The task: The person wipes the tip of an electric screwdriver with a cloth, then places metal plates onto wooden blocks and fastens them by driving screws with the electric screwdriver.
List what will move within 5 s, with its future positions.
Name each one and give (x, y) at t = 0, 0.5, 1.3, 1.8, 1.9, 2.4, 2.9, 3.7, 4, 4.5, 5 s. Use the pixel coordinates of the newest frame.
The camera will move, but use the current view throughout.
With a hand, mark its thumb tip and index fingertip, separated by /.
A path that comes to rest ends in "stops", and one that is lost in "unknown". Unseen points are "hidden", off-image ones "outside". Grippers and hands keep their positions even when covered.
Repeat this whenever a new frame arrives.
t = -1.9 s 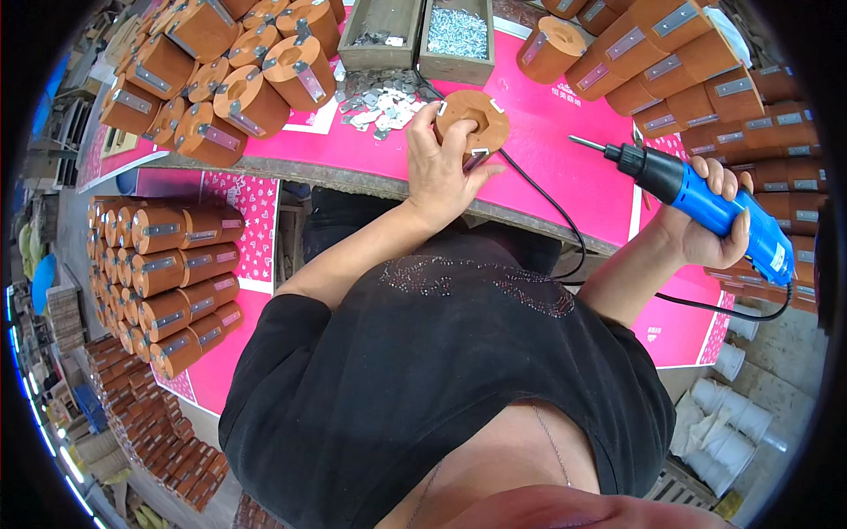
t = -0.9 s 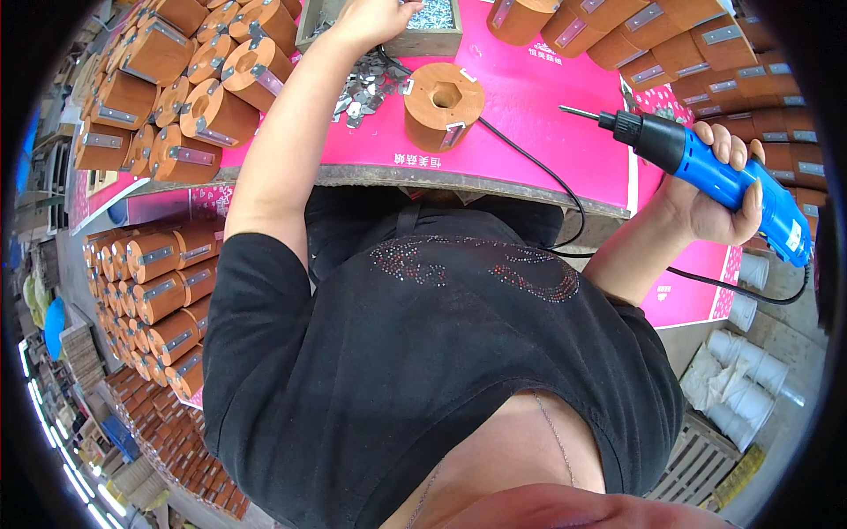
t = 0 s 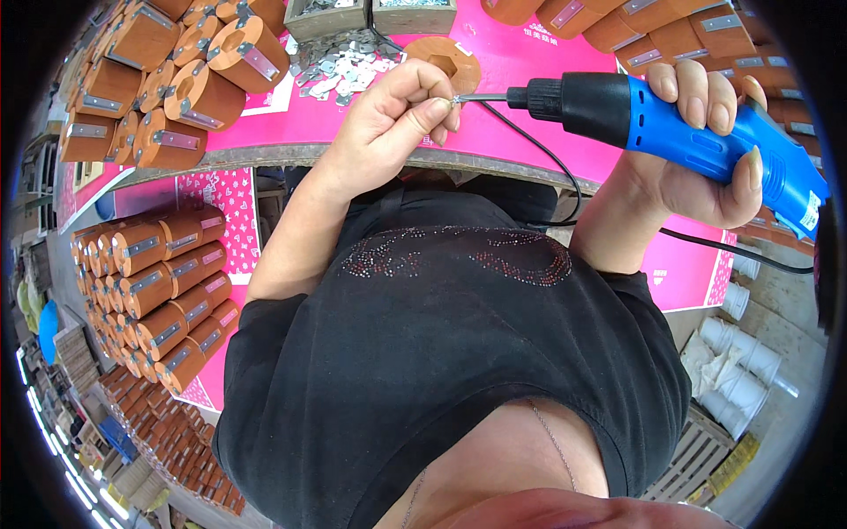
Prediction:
blue electric screwdriver: (662, 124) (653, 152) (648, 161) (626, 138) (621, 140) (653, 124) (657, 127) (651, 121) (650, 117) (601, 59) (580, 43)
small silver screw: (458, 99) (465, 133) (475, 146) (475, 136) (477, 139) (475, 118) (492, 114) (488, 114) (488, 109) (455, 84) (446, 82)
left hand: (442, 105)/(450, 103) (451, 131)/(454, 138) (471, 152)/(478, 150) (468, 142)/(474, 141) (469, 144)/(475, 139) (368, 74)/(359, 63) (357, 69)/(354, 62) (453, 100)/(449, 76) (453, 108)/(443, 86) (454, 110)/(450, 86) unknown
right hand: (753, 187)/(757, 85) (741, 245)/(771, 119) (731, 242)/(759, 128) (723, 193)/(721, 59) (729, 192)/(721, 54) (758, 173)/(752, 66) (753, 178)/(744, 85) (746, 162)/(729, 73) (742, 153)/(725, 66) (669, 47)/outside outside

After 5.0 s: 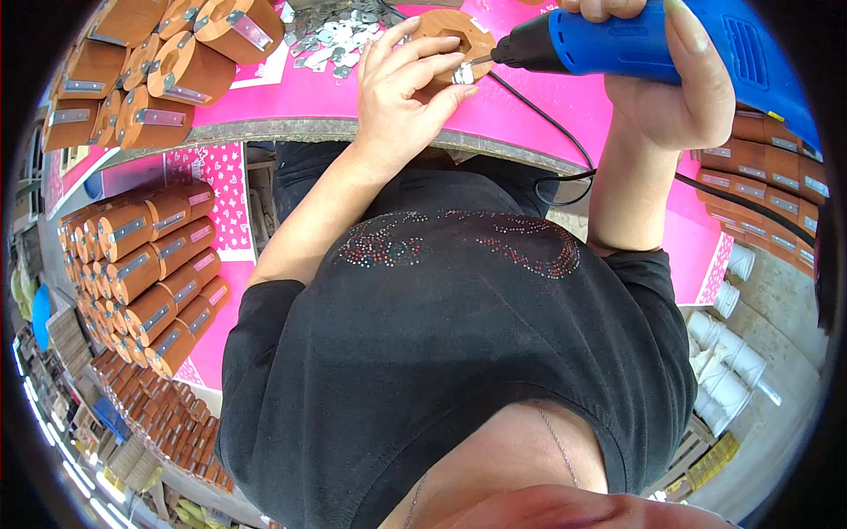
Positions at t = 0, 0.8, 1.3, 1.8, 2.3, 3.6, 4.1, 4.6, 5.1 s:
blue electric screwdriver: (629, 42) (599, 20) (581, 13) (567, 13) (563, 9) (542, 7) (569, 6) (724, 114) (732, 141)
round wooden block with hole: (450, 50) (449, 49) (451, 49) (452, 50) (453, 50) (452, 53) (453, 49) (441, 51) (433, 58)
small silver screw: (468, 63) (461, 66) (459, 66) (456, 67) (453, 66) (445, 65) (458, 67) hidden hidden
small metal plate: (462, 72) (460, 69) (461, 71) (462, 71) (462, 72) (459, 73) (416, 21) stops

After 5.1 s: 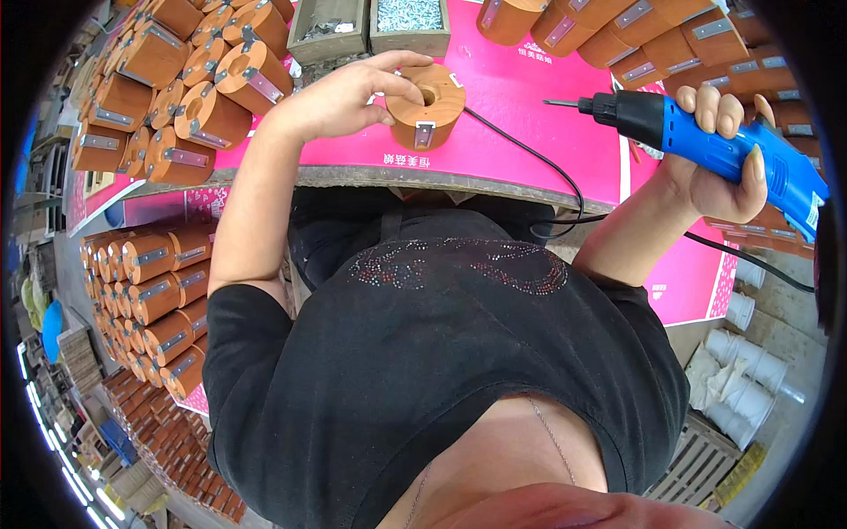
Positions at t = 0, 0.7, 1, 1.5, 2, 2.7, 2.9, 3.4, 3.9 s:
blue electric screwdriver: (688, 136) (693, 159) (686, 154) (692, 147) (682, 137) (679, 166) (694, 176) (718, 201) (703, 182)
small silver screw: hidden hidden hidden hidden (475, 72) (507, 107) (530, 112) (562, 121) (532, 117)
left hand: (387, 112)/(421, 96) (408, 24)/(410, 18) (410, 23)/(417, 18) (416, 14)/(412, 12) (447, 70)/(467, 60) (485, 103)/(492, 96) (508, 108)/(515, 96) (330, 55)/(328, 49) (343, 111)/(333, 100)
right hand: (759, 174)/(765, 100) (761, 194)/(767, 123) (759, 191)/(762, 117) (762, 186)/(772, 117) (764, 213)/(780, 131) (755, 262)/(793, 166) (756, 268)/(795, 183) (769, 254)/(765, 221) (760, 228)/(758, 179)

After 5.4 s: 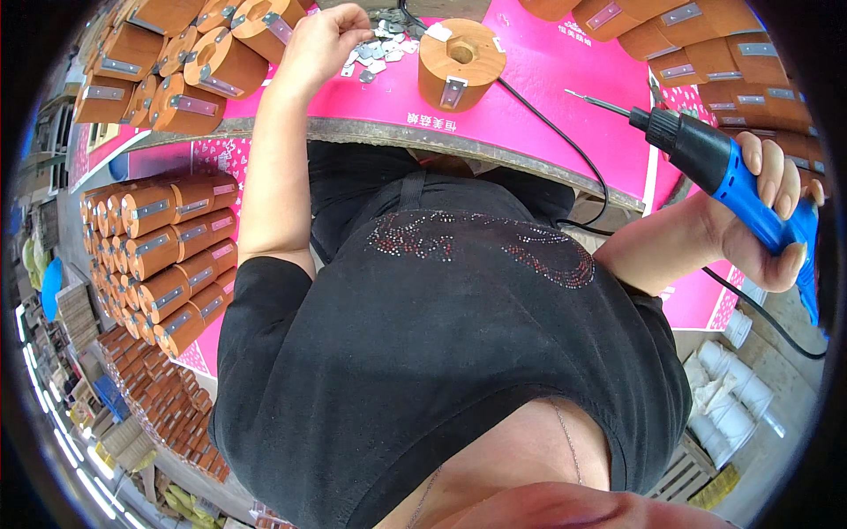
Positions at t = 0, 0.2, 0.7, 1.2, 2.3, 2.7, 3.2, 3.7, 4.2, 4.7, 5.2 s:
blue electric screwdriver: (741, 192) (736, 185) (733, 174) (715, 152) (611, 39) (604, 30) (573, 22) (573, 18) (571, 16) (555, 16) (548, 13)
round wooden block with hole: (459, 63) (459, 63) (463, 63) (464, 64) (472, 65) stops
small metal plate: (438, 32) (440, 31) (444, 29) (446, 33) (451, 44) stops
small silver screw: (574, 94) (565, 93) (561, 86) (544, 84) (483, 72) (479, 70) (479, 72) (474, 73) (477, 73) (474, 74) (467, 73)
small metal plate: (369, 33) (464, 80) (458, 66) (462, 77) (480, 84) stops
left hand: (369, 38)/(365, 33) (460, 67)/(456, 57) (454, 84)/(458, 56) (454, 86)/(458, 68) (473, 97)/(474, 79) (476, 98)/(476, 74) (475, 97)/(475, 74) (473, 98)/(472, 75) (477, 98)/(478, 77) (478, 98)/(478, 74) (477, 101)/(475, 68)

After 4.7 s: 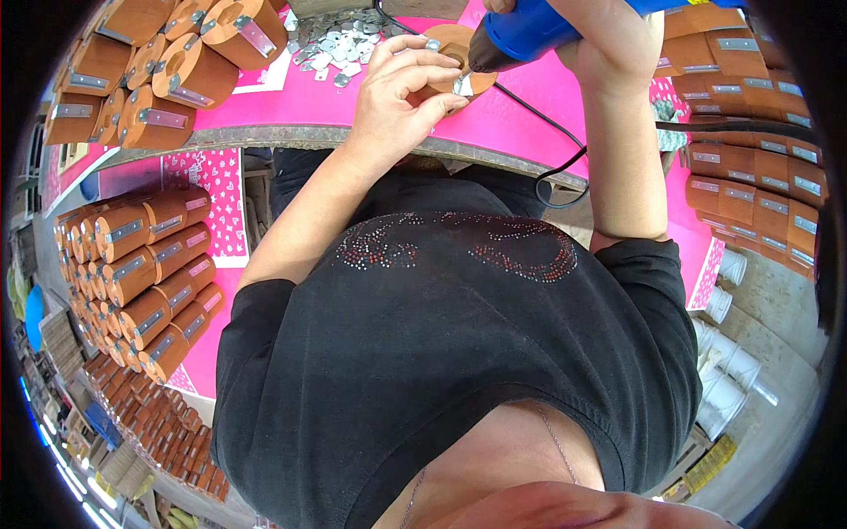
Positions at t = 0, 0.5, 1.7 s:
blue electric screwdriver: (549, 20) (546, 19) (681, 69)
round wooden block with hole: (454, 63) (453, 64) (435, 66)
small metal plate: (433, 45) (433, 44) (430, 28)
small metal plate: (462, 85) (461, 84) (413, 71)
left hand: (458, 99)/(458, 74) (457, 102)/(455, 68) (418, 88)/(428, 58)

